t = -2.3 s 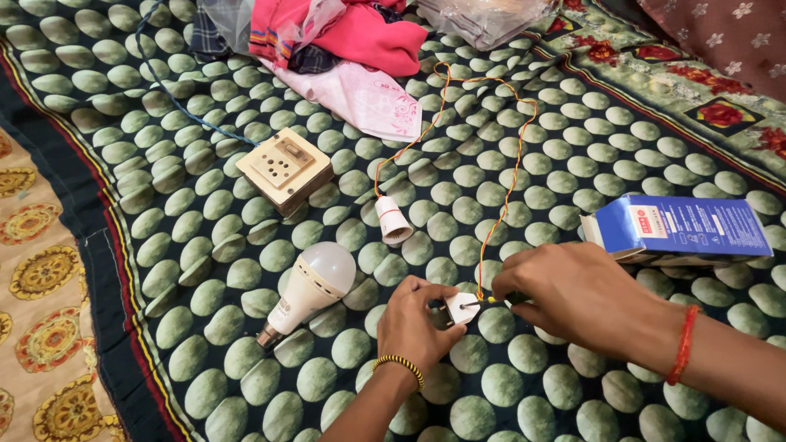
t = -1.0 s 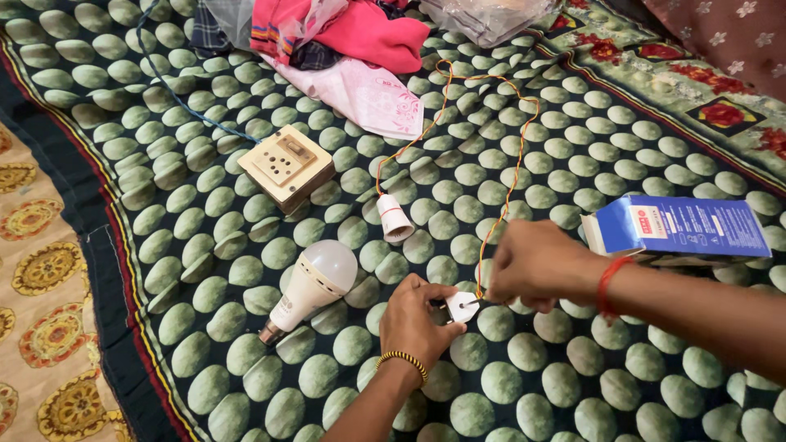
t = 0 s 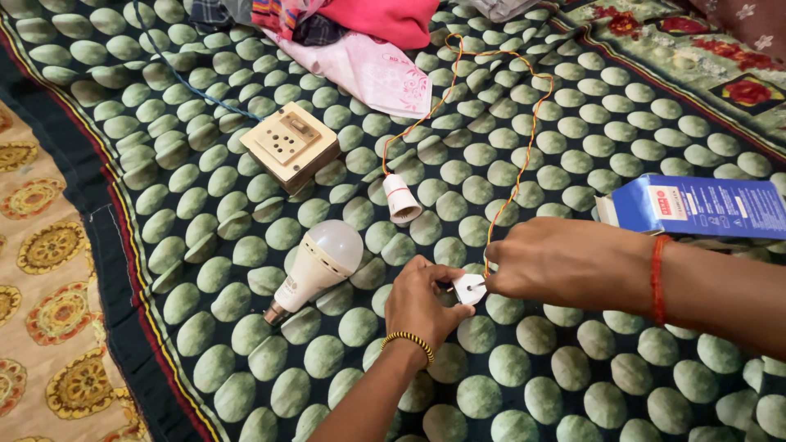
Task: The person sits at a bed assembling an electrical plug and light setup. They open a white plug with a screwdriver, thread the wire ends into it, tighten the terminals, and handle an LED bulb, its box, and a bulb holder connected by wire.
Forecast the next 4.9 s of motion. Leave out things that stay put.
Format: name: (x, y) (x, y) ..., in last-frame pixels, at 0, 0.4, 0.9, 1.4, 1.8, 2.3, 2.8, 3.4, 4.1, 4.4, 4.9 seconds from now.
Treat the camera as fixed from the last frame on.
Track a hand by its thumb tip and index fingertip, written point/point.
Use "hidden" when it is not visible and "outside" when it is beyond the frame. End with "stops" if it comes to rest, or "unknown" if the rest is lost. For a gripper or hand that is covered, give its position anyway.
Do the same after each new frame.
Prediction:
white two-pin plug casing: (469, 289) (471, 291) (469, 287) (467, 284) (466, 285) (469, 288) (469, 286) (460, 278) (470, 254) (487, 269) (460, 259)
green and yellow screwdriver: (483, 284) (482, 278) (487, 288) (513, 296) (500, 300) (474, 291) (485, 295) (538, 217) (530, 265) (525, 246) (525, 246)
left hand: (471, 316)/(460, 278) (473, 316)/(461, 279) (471, 313)/(460, 277) (467, 310)/(456, 274) (470, 311)/(456, 275) (473, 313)/(460, 279) (471, 312)/(459, 278) (468, 302)/(453, 267) (474, 245)/(474, 245) (487, 268)/(482, 258) (465, 275)/(453, 246)
right hand: (527, 279)/(499, 279) (495, 308)/(491, 284) (500, 286)/(506, 281) (504, 284)/(491, 260) (516, 292)/(507, 289) (495, 277)/(493, 270) (488, 278)/(500, 273) (528, 212)/(533, 213) (506, 226)/(516, 247) (501, 211)/(475, 234) (473, 265)/(462, 247)

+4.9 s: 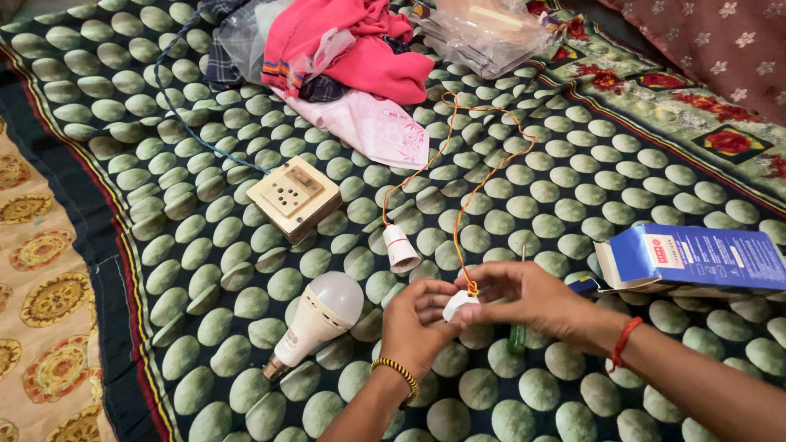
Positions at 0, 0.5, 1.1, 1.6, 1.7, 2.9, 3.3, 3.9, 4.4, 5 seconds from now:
white two-pin plug casing: (461, 306) (474, 300) (465, 311) (472, 315) (474, 316) (469, 329) (468, 320) (470, 319) (466, 321) (461, 327)
green and yellow screwdriver: (518, 322) (518, 322) (518, 322) (518, 322) (518, 322) (518, 322) (518, 322) (518, 322) (523, 302) (506, 298)
left hand: (466, 321)/(453, 292) (464, 328)/(447, 289) (466, 332)/(456, 298) (431, 280)/(437, 284) (446, 293)/(449, 288) (453, 296)/(454, 303) (464, 313)/(460, 294) (456, 319)/(457, 307) (457, 311)/(457, 304) (482, 352)/(454, 310)
right hand: (473, 313)/(462, 294) (480, 309)/(477, 289) (482, 326)/(481, 278) (487, 308)/(488, 282) (486, 310)/(484, 281) (476, 314)/(470, 308) (478, 315)/(473, 301) (482, 312)/(475, 305) (505, 315)/(531, 293) (505, 297)/(525, 287)

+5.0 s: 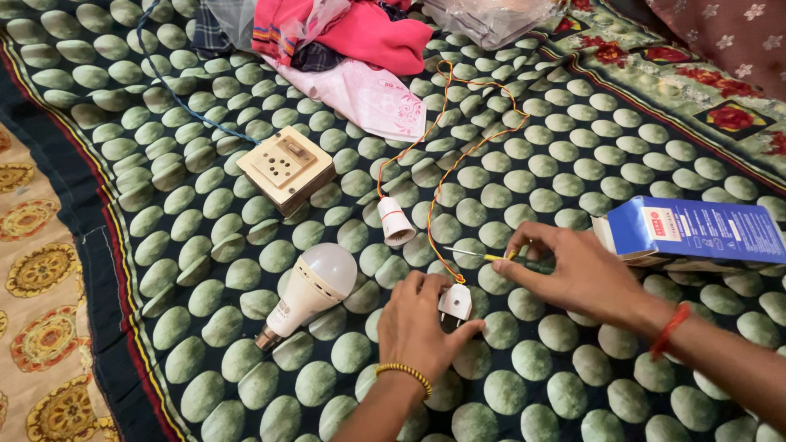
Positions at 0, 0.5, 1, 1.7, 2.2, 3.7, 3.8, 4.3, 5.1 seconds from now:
green and yellow screwdriver: (501, 259) (510, 290) (493, 286) (476, 292) hidden (479, 290) (478, 288) (474, 286) (472, 288)
left hand: (476, 326)/(449, 285) (462, 322)/(442, 292) (464, 325)/(444, 296) (467, 326)/(445, 296) (465, 325)/(444, 298) stops
right hand: (499, 271)/(520, 262) (521, 306)/(504, 283) (510, 304)/(497, 282) (505, 307)/(485, 291) (481, 285)/(469, 285) (476, 266)/(507, 265) (479, 275)/(502, 265) (480, 283)/(476, 264) (476, 277)/(495, 262)

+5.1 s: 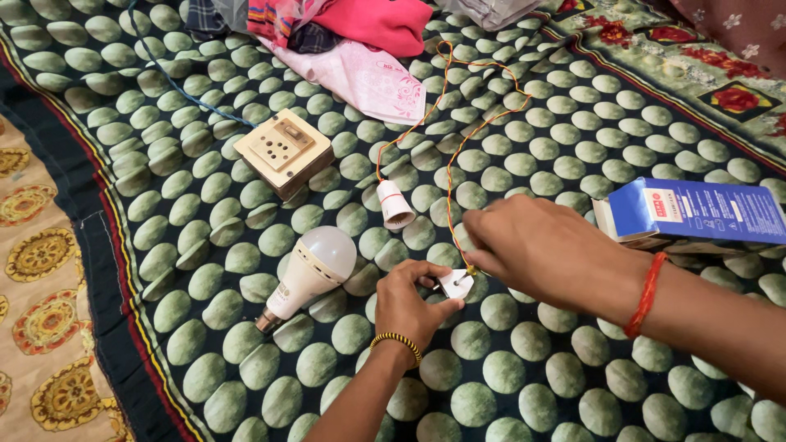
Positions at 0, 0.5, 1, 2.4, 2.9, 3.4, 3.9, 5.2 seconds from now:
green and yellow screwdriver: (472, 269) (475, 265) (473, 274) (473, 277) (503, 243) (501, 239) (498, 235) (524, 278)
left hand: (459, 307)/(446, 274) (460, 307)/(447, 274) (460, 306)/(446, 274) (457, 306)/(444, 275) (459, 304)/(443, 275) (459, 307)/(448, 271) (460, 310)/(435, 258) (469, 305)/(450, 276)
right hand: (476, 260)/(496, 245) (480, 272)/(466, 250) (467, 268)/(482, 237) (491, 276)/(496, 263) (497, 255)/(498, 233) (495, 279)/(490, 247) (477, 297)/(459, 270) (508, 264)/(510, 251)

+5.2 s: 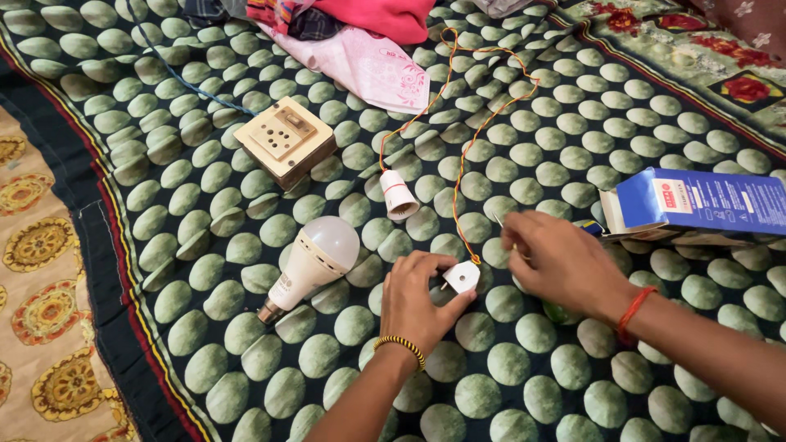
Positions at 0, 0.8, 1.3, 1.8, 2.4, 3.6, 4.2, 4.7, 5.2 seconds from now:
green and yellow screwdriver: (528, 270) (520, 274) (504, 271) (490, 273) (486, 270) (489, 247) (476, 255) stops
right hand: (512, 256)/(514, 243) (531, 287)/(523, 277) (508, 286)/(499, 268) (494, 271)/(501, 272) (511, 287)/(472, 269) (493, 244)/(479, 232) (498, 240)/(511, 226) (489, 266)/(455, 224) (488, 250)/(490, 240)

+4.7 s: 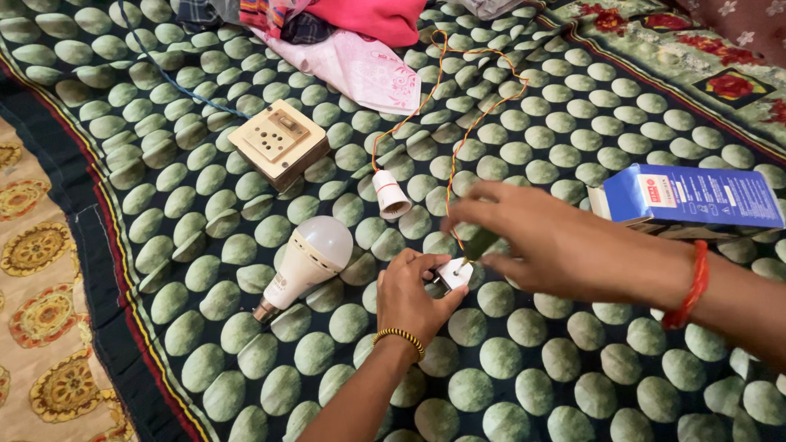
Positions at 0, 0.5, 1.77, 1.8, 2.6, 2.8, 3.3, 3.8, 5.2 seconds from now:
white two-pin plug casing: (454, 273) (454, 273) (443, 259) (443, 259) (440, 259) (435, 263) (421, 254) (442, 267) (428, 268)
white plug casing half: hidden hidden (462, 272) (462, 270) (475, 277) (489, 260) (487, 279) (478, 287) (495, 272)
green and yellow screwdriver: (474, 249) (473, 254) (502, 218) stops
left hand: (465, 294)/(449, 263) (463, 292)/(447, 263) (452, 277)/(441, 250) (452, 275)/(441, 249) (446, 276)/(437, 254) (443, 281)/(435, 249) (415, 261)/(424, 247) (440, 286)/(442, 266) (420, 261)/(423, 252)
right hand: (480, 262)/(447, 222) (480, 247)/(482, 237) (469, 298)/(461, 244) (465, 302)/(458, 243) (477, 295)/(483, 268) (484, 279)/(499, 254) (487, 305)/(499, 264) (455, 264)/(451, 254) (498, 293)/(489, 255)

